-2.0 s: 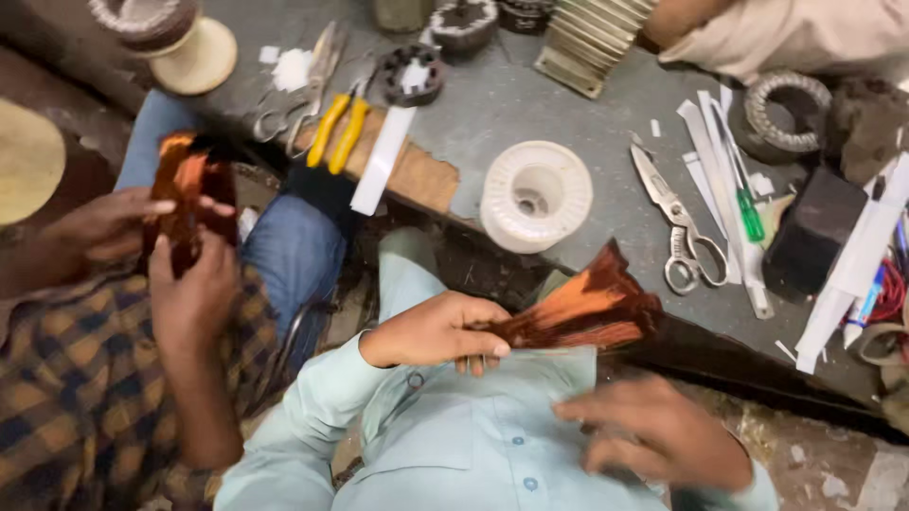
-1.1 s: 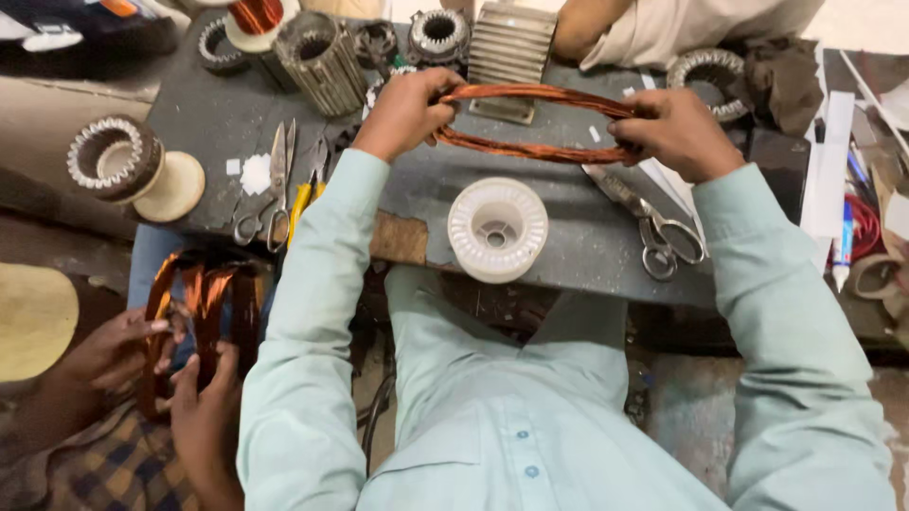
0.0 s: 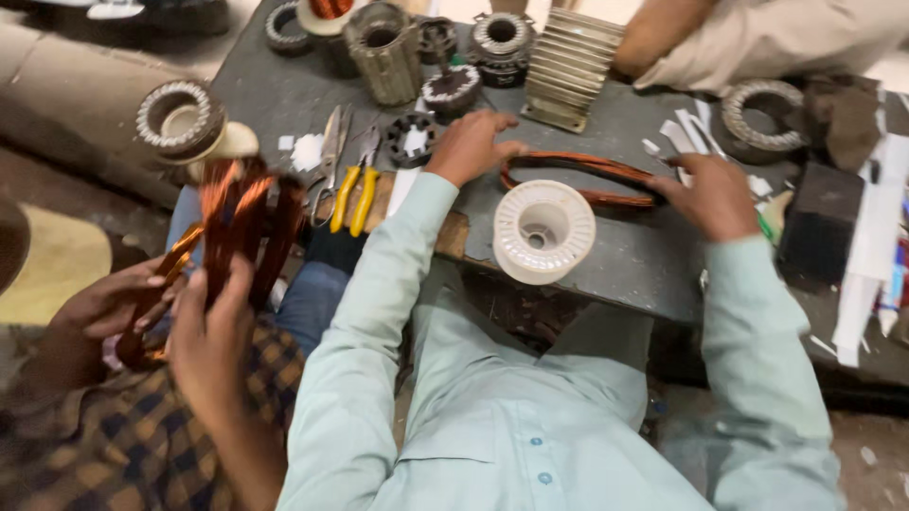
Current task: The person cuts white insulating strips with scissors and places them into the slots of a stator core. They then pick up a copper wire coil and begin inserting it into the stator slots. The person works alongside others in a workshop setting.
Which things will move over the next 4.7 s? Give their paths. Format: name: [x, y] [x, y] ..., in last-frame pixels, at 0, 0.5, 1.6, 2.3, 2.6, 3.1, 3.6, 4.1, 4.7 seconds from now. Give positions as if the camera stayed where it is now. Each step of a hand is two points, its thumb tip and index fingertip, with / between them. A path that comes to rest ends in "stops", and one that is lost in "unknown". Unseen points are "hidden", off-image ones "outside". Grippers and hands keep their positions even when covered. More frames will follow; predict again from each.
empty white plastic spool: [544, 231] [559, 238] [556, 265] stops
large silver scissors: [700, 242] [700, 242] [700, 242] [700, 242] [700, 242] [759, 299] [882, 443] [898, 497] [848, 469]
long white insulating strip: hidden hidden hidden hidden hidden hidden hidden [905, 287] outside
left hand: [534, 145]/[521, 115] [519, 229]/[520, 209] [244, 236]/[226, 187] [320, 75]/[313, 62] [452, 165]/[459, 175] [660, 446]/[666, 436] [705, 375]/[724, 333] [831, 411]/[874, 382] outside
right hand: [643, 179]/[667, 160] [586, 279]/[591, 254] [640, 268]/[644, 261] [621, 269]/[621, 266] [630, 285]/[634, 280] [722, 358]/[742, 346] [789, 471]/[795, 447] [774, 475]/[770, 484] [741, 458]/[743, 464]

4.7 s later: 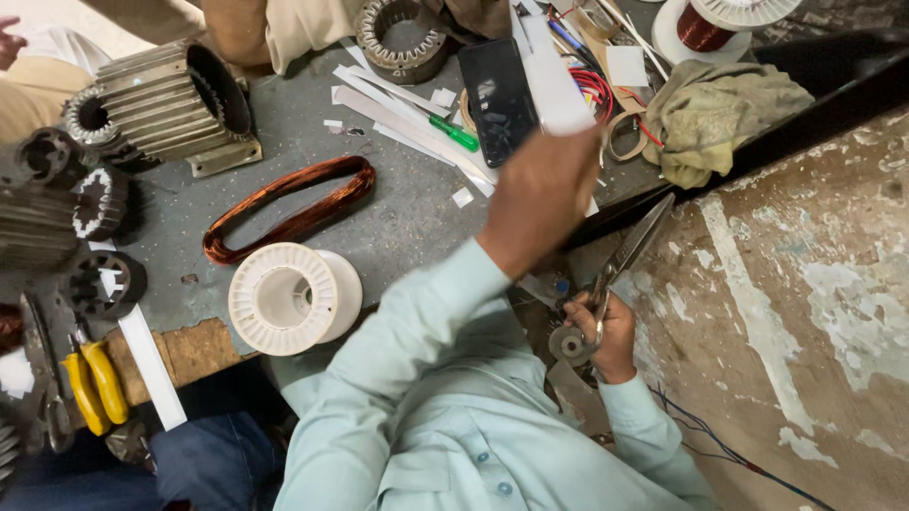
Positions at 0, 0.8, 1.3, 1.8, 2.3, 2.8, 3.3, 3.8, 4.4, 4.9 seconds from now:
large silver scissors: [614, 270] [616, 234] [589, 294] [553, 284] [541, 276] [528, 272] [471, 215] [453, 200] stops
long white insulating strip: [551, 78] [551, 236] [530, 252] [470, 226] [413, 201] [390, 192] stops
grey stator core with white slot liners: hidden [273, 290] [273, 290] [273, 290] [273, 290] [273, 290] [273, 290] [266, 280] [230, 293] [239, 295]
left hand: [599, 154]/[603, 128] [537, 304]/[530, 267] [505, 156]/[516, 144] [507, 156]/[510, 125] [455, 282]/[461, 269] [445, 301]/[450, 295] [341, 336]/[325, 316] [301, 328]/[283, 305] [231, 346]/[217, 307] [241, 352]/[167, 301]
right hand: [568, 304]/[573, 307] [559, 285]/[562, 285] [549, 341]/[559, 339] [516, 335]/[521, 334] [516, 320]/[521, 319] [508, 323]/[511, 323] [490, 254]/[499, 235] [434, 279]/[434, 261] [298, 341]/[278, 311] [263, 298]/[251, 289]

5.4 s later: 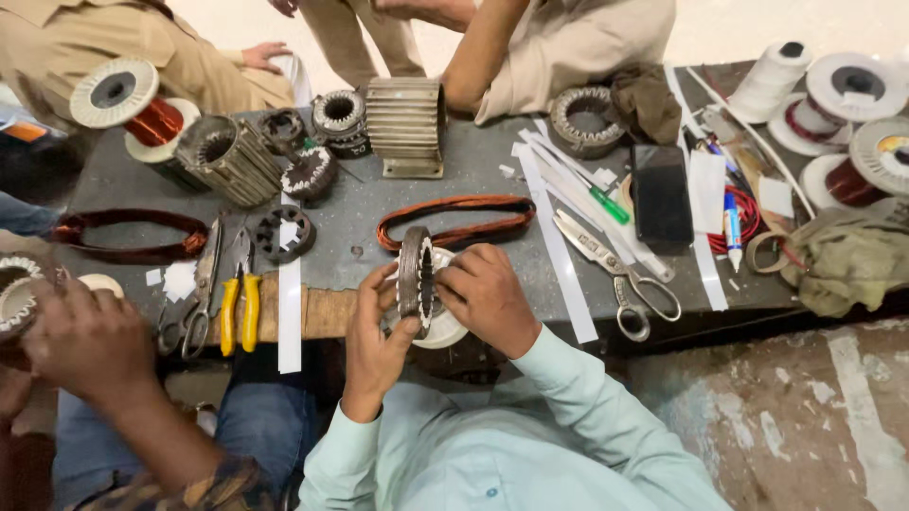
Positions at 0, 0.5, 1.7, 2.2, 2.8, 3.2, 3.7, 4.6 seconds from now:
large silver scissors: [614, 270] [614, 270] [614, 270] [614, 270] [614, 270] [614, 270] [618, 268] [608, 372]
long white insulating strip: [557, 244] [557, 244] [557, 244] [557, 244] [552, 251] [556, 255] [561, 246] [553, 215]
small white insulation piece: hidden [506, 270] [567, 348] [548, 338] [570, 340] [576, 352] [575, 331] [575, 295]
left hand: [423, 316]/[391, 267] [438, 323]/[422, 289] [559, 347]/[561, 336] [539, 338]/[543, 333] [559, 338]/[562, 336] [563, 352]/[567, 350] [564, 333]/[566, 330] [564, 299]/[566, 291]
right hand: [438, 290]/[442, 278] [520, 285]/[525, 274] [576, 346]/[576, 339] [599, 336]/[589, 346] [577, 346]/[568, 348] [593, 351]/[585, 353] [641, 316]/[641, 292] [585, 407]/[590, 405]

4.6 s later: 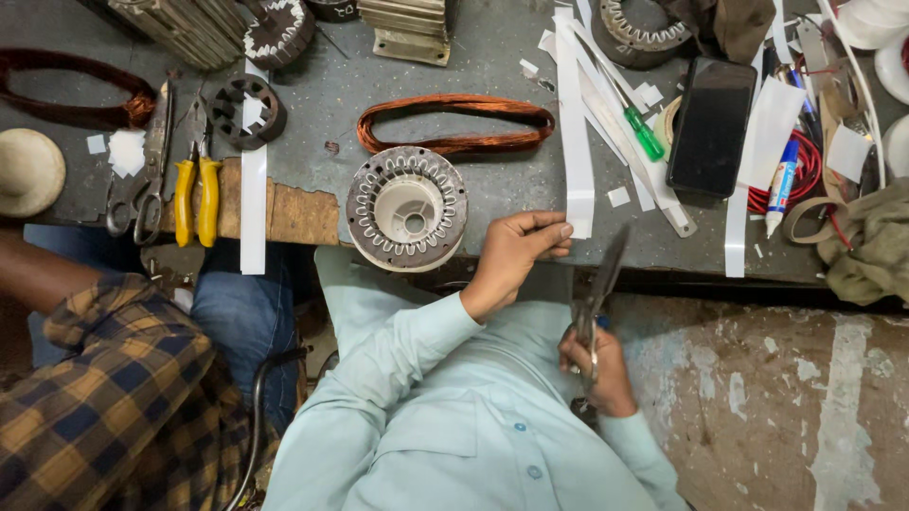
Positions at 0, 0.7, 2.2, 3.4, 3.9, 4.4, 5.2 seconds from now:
large silver scissors: [594, 309] [584, 290] [586, 292] [591, 287] [588, 292] [590, 301] [587, 282]
long white insulating strip: [574, 128] [582, 130] [583, 133] [579, 128] [584, 133] [584, 136] [593, 120]
small white insulation piece: [578, 226] [584, 223] [585, 225] hidden [526, 193] stops
left hand: [564, 230]/[569, 220] [569, 224]/[576, 216] [572, 225]/[576, 218] [590, 194]/[594, 180] [589, 203]/[593, 190] [569, 212]/[579, 189] [583, 194]/[584, 175]
right hand: [562, 340]/[567, 338] [558, 337]/[566, 327] [560, 322]/[569, 326] [573, 322]/[575, 324] [567, 315]/[573, 319] [568, 317]/[575, 325] [568, 305]/[574, 309]

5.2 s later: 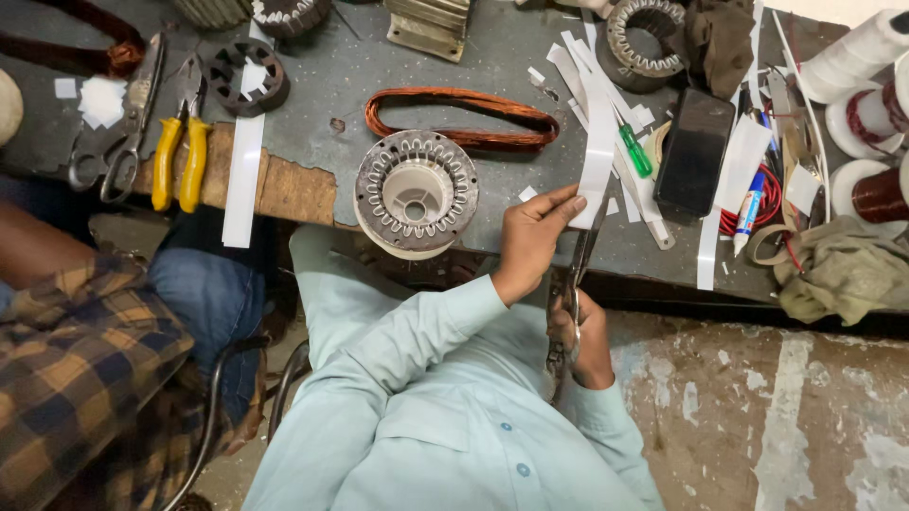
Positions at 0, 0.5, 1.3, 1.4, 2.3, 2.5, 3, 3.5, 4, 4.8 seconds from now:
large silver scissors: [572, 288] [571, 293] [576, 290] [578, 291] [573, 291] [575, 294] [569, 299] [577, 298] stops
long white insulating strip: [598, 135] [606, 136] [625, 131] [631, 128] [615, 129] [611, 139] [607, 136] [617, 167] [613, 201] [605, 222]
left hand: [579, 203]/[580, 187] [582, 195]/[582, 176] [595, 203]/[592, 182] [594, 207]/[594, 187] [587, 206]/[587, 185] [588, 204]/[585, 184] [585, 190]/[583, 170] [593, 211]/[591, 189] [601, 213]/[601, 190] [604, 207]/[602, 184]
right hand: [551, 309]/[555, 315] [545, 321]/[552, 324] [550, 315]/[559, 311] [554, 313]/[561, 310] [548, 323]/[555, 315] [545, 324]/[554, 320] [545, 326]/[553, 332] [551, 315]/[557, 320] [551, 317]/[557, 303] [553, 308]/[554, 294]

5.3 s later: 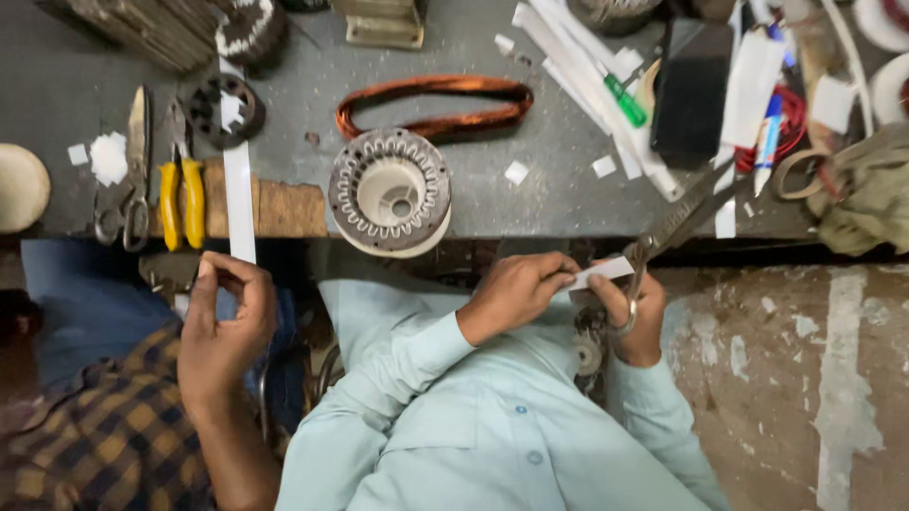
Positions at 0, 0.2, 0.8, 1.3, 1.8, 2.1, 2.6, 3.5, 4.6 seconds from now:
large silver scissors: [650, 244] [634, 236] [623, 235] [619, 231] [586, 260] [563, 306] [564, 301] stops
long white insulating strip: [596, 274] [578, 268] [550, 269] [550, 268] [529, 255] [525, 242] stops
left hand: [571, 277]/[573, 267] [562, 267]/[557, 261] [534, 271]/[535, 259] [554, 288]/[563, 244] [519, 257]/[522, 243] [516, 245]/[518, 231] [521, 243]/[523, 227] [526, 234]/[522, 227] [517, 242]/[517, 228]
right hand: [597, 279]/[595, 272] [586, 273]/[580, 269] [580, 270]/[576, 270] [575, 270]/[570, 266] [570, 306]/[563, 303] [563, 357]/[562, 343] [566, 351]/[571, 345] [566, 346]/[573, 348] [560, 348]/[566, 339]

